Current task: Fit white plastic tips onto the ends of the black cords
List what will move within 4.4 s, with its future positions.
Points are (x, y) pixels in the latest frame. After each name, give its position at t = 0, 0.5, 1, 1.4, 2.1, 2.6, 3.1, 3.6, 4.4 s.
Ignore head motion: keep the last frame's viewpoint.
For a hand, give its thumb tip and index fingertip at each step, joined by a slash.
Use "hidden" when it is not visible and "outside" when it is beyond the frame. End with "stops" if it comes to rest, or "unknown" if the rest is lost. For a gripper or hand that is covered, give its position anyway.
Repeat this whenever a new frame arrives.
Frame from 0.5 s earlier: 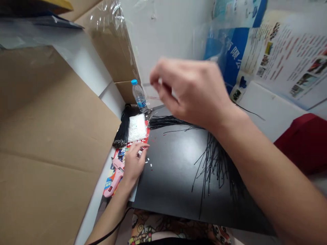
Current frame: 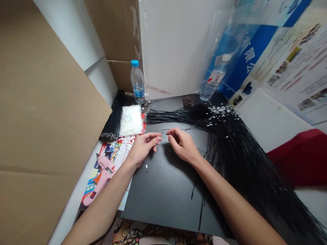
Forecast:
thin black cord: (200, 150) (197, 152) (199, 154) (199, 156) (198, 156) (199, 158) (199, 156) (198, 153) (199, 156)
small white plastic tip: (160, 138) (160, 140) (162, 142) (163, 141) (162, 142) (162, 143) (163, 143) (162, 142) (164, 146)
left hand: (162, 138)/(160, 136) (163, 141)/(161, 140) (164, 141)/(161, 140) (164, 142)/(163, 140) (165, 141)/(163, 141) (165, 142)/(163, 141) (166, 143)/(164, 143) (163, 141)/(162, 141) (167, 146)/(165, 146)
right hand: (169, 137)/(166, 137) (166, 142)/(164, 143) (166, 143)/(164, 144) (165, 143)/(164, 143) (165, 144)/(162, 146) (165, 144)/(164, 146) (165, 145)/(165, 146) (165, 145)/(161, 144) (165, 147)/(165, 151)

